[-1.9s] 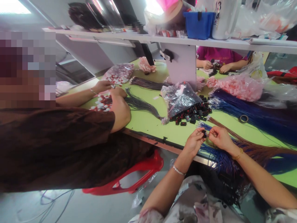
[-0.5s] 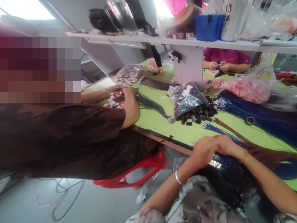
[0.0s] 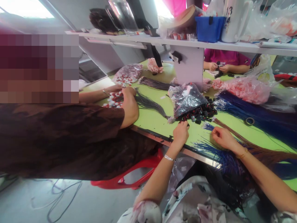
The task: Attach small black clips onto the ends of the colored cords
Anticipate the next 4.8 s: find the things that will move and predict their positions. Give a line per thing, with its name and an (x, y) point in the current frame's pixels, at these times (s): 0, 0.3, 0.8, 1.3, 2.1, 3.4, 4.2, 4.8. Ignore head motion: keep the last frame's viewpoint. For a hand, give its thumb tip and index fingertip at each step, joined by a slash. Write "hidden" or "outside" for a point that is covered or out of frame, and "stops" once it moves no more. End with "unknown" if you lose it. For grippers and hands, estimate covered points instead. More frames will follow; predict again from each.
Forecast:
small black clip: (187, 123) (196, 129) (204, 132) (205, 134) (205, 139) (206, 134) stops
blue cord: hidden (230, 143) (229, 147) (230, 149) (226, 152) (221, 148) (223, 145) (224, 143)
left hand: (188, 127)/(189, 126) (195, 129)/(194, 127) (205, 134)/(204, 127) (205, 134)/(206, 129) (207, 137)/(205, 133) (207, 134)/(206, 130) stops
right hand: (214, 136)/(214, 137) (210, 132)/(210, 134) (210, 133)/(211, 137) (210, 136)/(211, 139) (208, 139)/(209, 143) (212, 131)/(212, 132) (211, 137)/(212, 139) (225, 124)/(225, 124)

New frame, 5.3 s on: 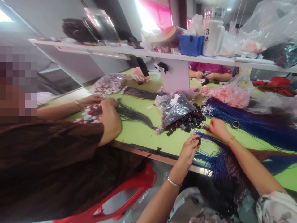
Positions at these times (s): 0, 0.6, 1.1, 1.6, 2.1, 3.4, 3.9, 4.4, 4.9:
small black clip: hidden hidden hidden hidden hidden (191, 140) (193, 139) (193, 140) (194, 145)
blue cord: hidden hidden hidden hidden hidden (219, 149) (218, 152) (218, 153) (216, 155)
brown cord: (230, 142) (228, 142) (225, 148) (225, 151) hidden hidden hidden hidden hidden
left hand: (200, 141)/(199, 137) (200, 140)/(199, 136) (199, 141)/(199, 136) (201, 142)/(200, 138) (210, 154)/(214, 148) (190, 142)/(190, 136) (193, 138)/(193, 134) (194, 139)/(194, 136) (196, 141)/(194, 139)
right hand: (213, 124)/(213, 124) (205, 130)/(205, 132) (206, 140)/(206, 141) (204, 142)/(204, 144) (205, 137)/(206, 141) (198, 138)/(199, 140) (199, 140)/(200, 144) (199, 142)/(200, 146) (197, 145)/(198, 149)

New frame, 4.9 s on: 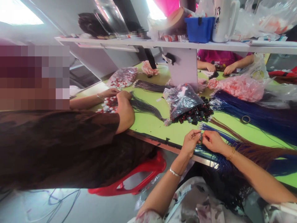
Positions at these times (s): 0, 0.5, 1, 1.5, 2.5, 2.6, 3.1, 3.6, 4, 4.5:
small black clip: (201, 138) (199, 136) (201, 133) (201, 133) (204, 134) stops
blue cord: (223, 149) (216, 144) (216, 144) hidden hidden hidden (216, 140) (217, 141) hidden hidden
brown cord: hidden (237, 137) (229, 137) (227, 142) (228, 144) (228, 144) hidden hidden hidden hidden
right hand: (204, 138)/(205, 142) (216, 128)/(215, 130) (207, 127)/(207, 129) (207, 135)/(208, 138) (206, 136)/(207, 139) (206, 136)/(207, 139) (223, 123)/(224, 126) (212, 122)/(212, 124) (211, 134)/(211, 135) (210, 133)/(210, 135)

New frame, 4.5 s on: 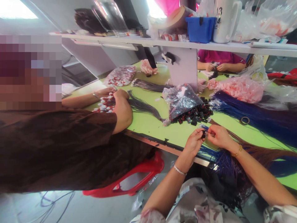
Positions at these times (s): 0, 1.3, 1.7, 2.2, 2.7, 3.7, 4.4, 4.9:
small black clip: hidden hidden (189, 121) (199, 133) (199, 135) (200, 138) stops
blue cord: hidden hidden hidden (225, 147) (225, 149) (222, 151) (215, 148) (215, 146)
left hand: (204, 133)/(203, 130) (203, 134)/(207, 131) (191, 123)/(192, 119) (199, 133)/(199, 129) (199, 134)/(200, 130) (201, 136)/(200, 134) (202, 137)/(200, 135) (202, 135)/(201, 133)

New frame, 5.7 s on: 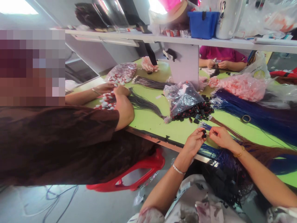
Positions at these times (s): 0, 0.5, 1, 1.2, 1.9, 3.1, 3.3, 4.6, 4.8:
left hand: (204, 133)/(204, 130) (204, 133)/(203, 130) (206, 134)/(204, 131) (206, 134)/(204, 131) (205, 132)/(203, 130) (204, 134)/(203, 130) (205, 134)/(203, 131) (213, 145)/(217, 141) (195, 122)/(196, 118)
right hand: (211, 135)/(212, 138) (210, 136)/(211, 139) (209, 135)/(209, 138) (208, 136)/(208, 138) (224, 122)/(224, 124) (210, 134)/(211, 136) (210, 134)/(210, 137) (207, 145)/(208, 148) (209, 141)/(208, 143)

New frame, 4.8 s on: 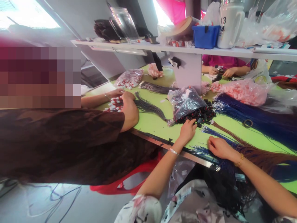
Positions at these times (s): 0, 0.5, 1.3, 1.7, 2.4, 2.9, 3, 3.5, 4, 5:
small black clip: hidden (197, 128) (203, 138) (202, 138) (204, 139) (203, 139) (202, 139) (203, 141) (203, 139) (205, 138)
blue cord: hidden (228, 147) (228, 151) (227, 151) (227, 151) (226, 152) (226, 151) (225, 153) (216, 146) (217, 151)
left hand: (197, 126)/(198, 122) (198, 132)/(196, 126) (203, 140)/(204, 134) (204, 141)/(203, 135) (205, 142)/(203, 136) (205, 142)/(203, 137) (205, 142)/(203, 136) (205, 145)/(204, 139) (205, 138)/(204, 134) (205, 137)/(205, 134)
right hand: (211, 145)/(210, 147) (209, 138)/(209, 140) (209, 141)/(210, 144) (209, 140)/(210, 143) (209, 140)/(210, 143) (207, 142)/(208, 145) (207, 142)/(207, 145) (207, 143)/(208, 146) (217, 131)/(217, 133) (211, 139)/(212, 143)

